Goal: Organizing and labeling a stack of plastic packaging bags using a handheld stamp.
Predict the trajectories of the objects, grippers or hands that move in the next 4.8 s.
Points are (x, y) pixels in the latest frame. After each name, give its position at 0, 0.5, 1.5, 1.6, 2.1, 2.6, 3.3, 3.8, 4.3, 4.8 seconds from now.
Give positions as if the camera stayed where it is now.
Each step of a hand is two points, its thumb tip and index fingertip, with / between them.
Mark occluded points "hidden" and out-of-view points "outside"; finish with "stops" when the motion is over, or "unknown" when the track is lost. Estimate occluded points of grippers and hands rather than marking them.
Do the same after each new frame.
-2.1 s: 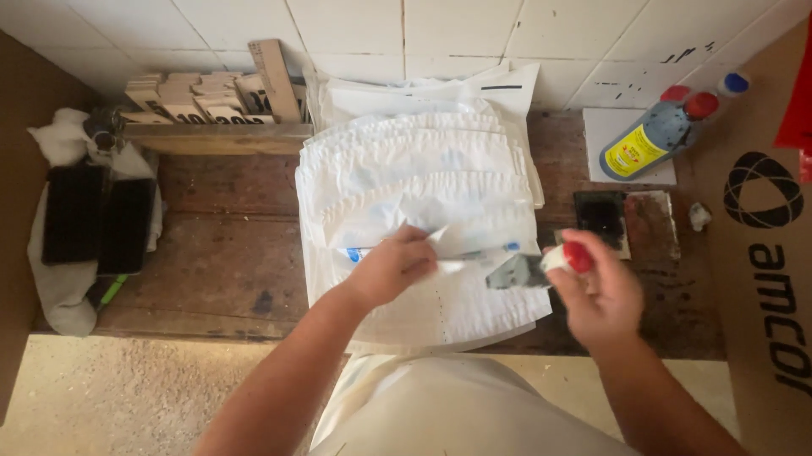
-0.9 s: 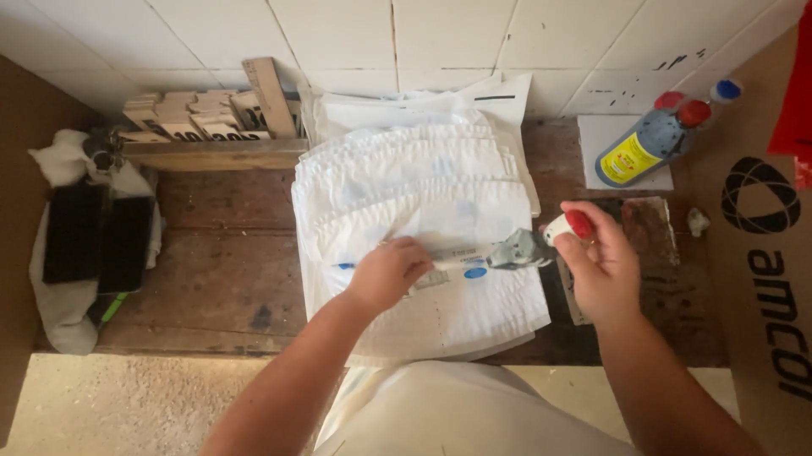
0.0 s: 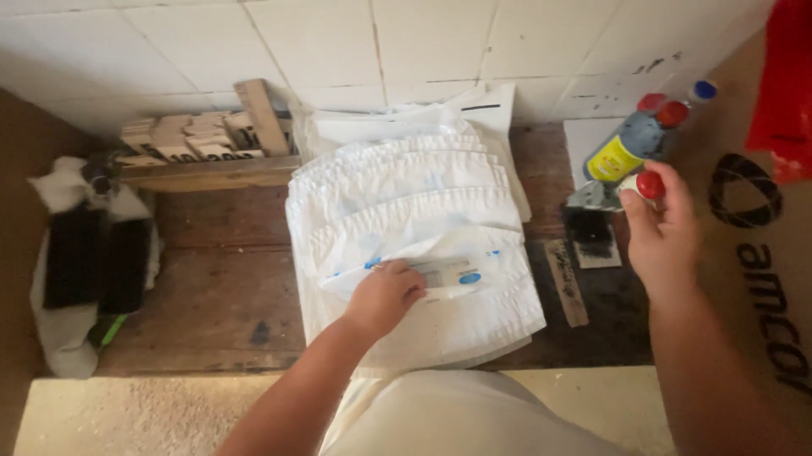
hand stamp with red and white handle: (617, 194) (608, 208) (464, 256) (486, 242) (534, 266) (453, 261) (512, 260) (478, 242) (484, 271) (509, 235)
left hand: (419, 290)/(416, 293) (427, 276)/(419, 237) (416, 318)/(418, 298) (420, 311)/(417, 299) (415, 287)/(415, 286) (413, 260)/(413, 254) (417, 269)/(414, 264) (421, 314)/(427, 296) (418, 264)/(417, 263) (423, 310)/(421, 302)
right hand: (624, 198)/(642, 169) (607, 206)/(628, 180) (460, 264)/(468, 233) (492, 249)/(503, 218) (548, 275)/(560, 238) (451, 267)/(455, 239) (520, 260)/(530, 227) (482, 245)/(490, 214) (478, 278)/(488, 249) (521, 234)/(532, 208)

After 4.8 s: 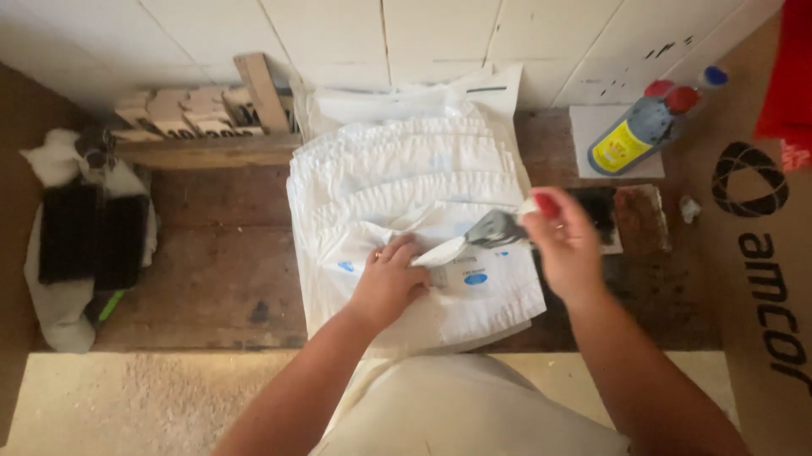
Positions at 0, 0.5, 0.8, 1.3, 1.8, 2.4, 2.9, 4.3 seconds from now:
hand stamp with red and white handle: (514, 220) (467, 269) (485, 243) (640, 185) (610, 195) (591, 221) (479, 268) (469, 256)
left hand: (425, 296)/(423, 287) (423, 256)/(421, 256) (452, 305)/(451, 292) (416, 297)/(422, 258) (331, 240)/(366, 204) (429, 308)/(425, 308) (410, 250)/(412, 252) (443, 297)/(447, 288)
right hand: (527, 220)/(538, 194) (464, 280)/(473, 252) (484, 245)/(494, 216) (646, 186)/(663, 160) (613, 194)/(626, 170) (618, 218)/(626, 191) (477, 275)/(489, 243) (461, 261)/(470, 231)

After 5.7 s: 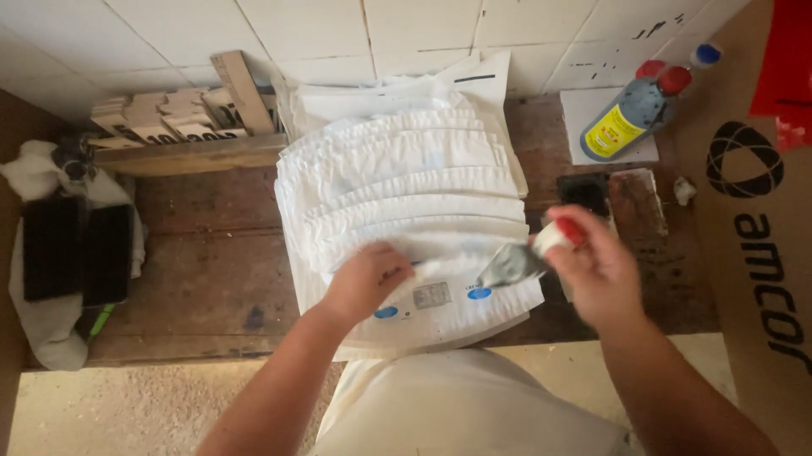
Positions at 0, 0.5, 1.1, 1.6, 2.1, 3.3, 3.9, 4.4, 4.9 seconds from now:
hand stamp with red and white handle: (533, 253) (470, 253) (613, 177) (607, 174) (477, 275) (466, 272) (560, 243) (456, 259) (571, 175)
left hand: (407, 272)/(406, 273) (421, 327)/(429, 305) (397, 272)/(397, 275) (408, 278)/(415, 231) (321, 219)/(330, 195) (425, 271)/(426, 260) (417, 290)/(415, 290) (437, 246)/(435, 236) (415, 303)/(407, 305)
right hand: (540, 255)/(549, 216) (471, 262)/(477, 231) (617, 178)/(633, 149) (609, 173)/(631, 145) (475, 289)/(482, 257) (463, 280)/(468, 253) (576, 236)/(583, 203) (450, 265)/(455, 239) (590, 170)/(601, 144)

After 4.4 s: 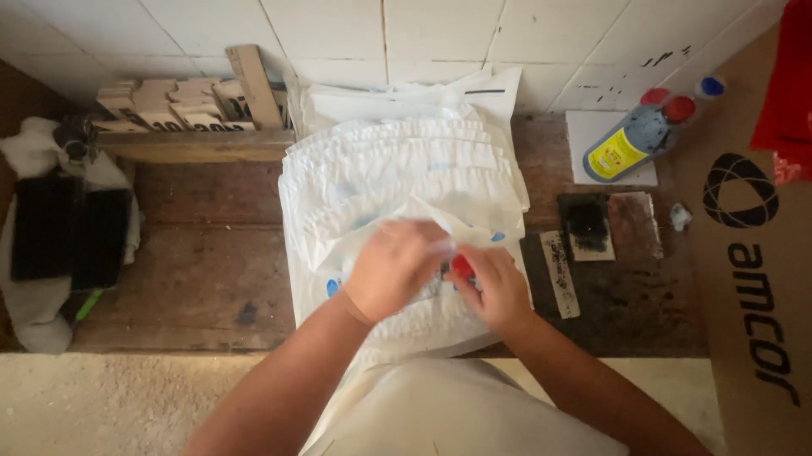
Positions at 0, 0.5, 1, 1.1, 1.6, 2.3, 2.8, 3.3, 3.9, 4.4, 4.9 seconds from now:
hand stamp with red and white handle: (457, 267) (575, 193) (604, 197) (603, 195) (534, 237) (516, 235) (466, 273) (512, 232) (457, 278) (538, 252) (610, 245)
left hand: (440, 252)/(439, 242) (411, 309)/(403, 309) (399, 240)/(395, 246) (394, 231)/(392, 238) (384, 243)/(401, 220) (411, 309)/(408, 300) (406, 245)/(397, 246) (407, 303)/(407, 293) (426, 284)/(428, 272) (406, 322)/(404, 318) (397, 284)/(399, 289)
right hand: (449, 272)/(457, 247) (595, 190)/(606, 165) (609, 199)/(626, 170) (609, 196)/(624, 170) (541, 243)/(557, 211) (529, 239)/(543, 206) (457, 286)/(468, 255) (525, 233)/(538, 204) (454, 291)/(461, 261) (551, 249)/(564, 218) (626, 252)/(648, 220)

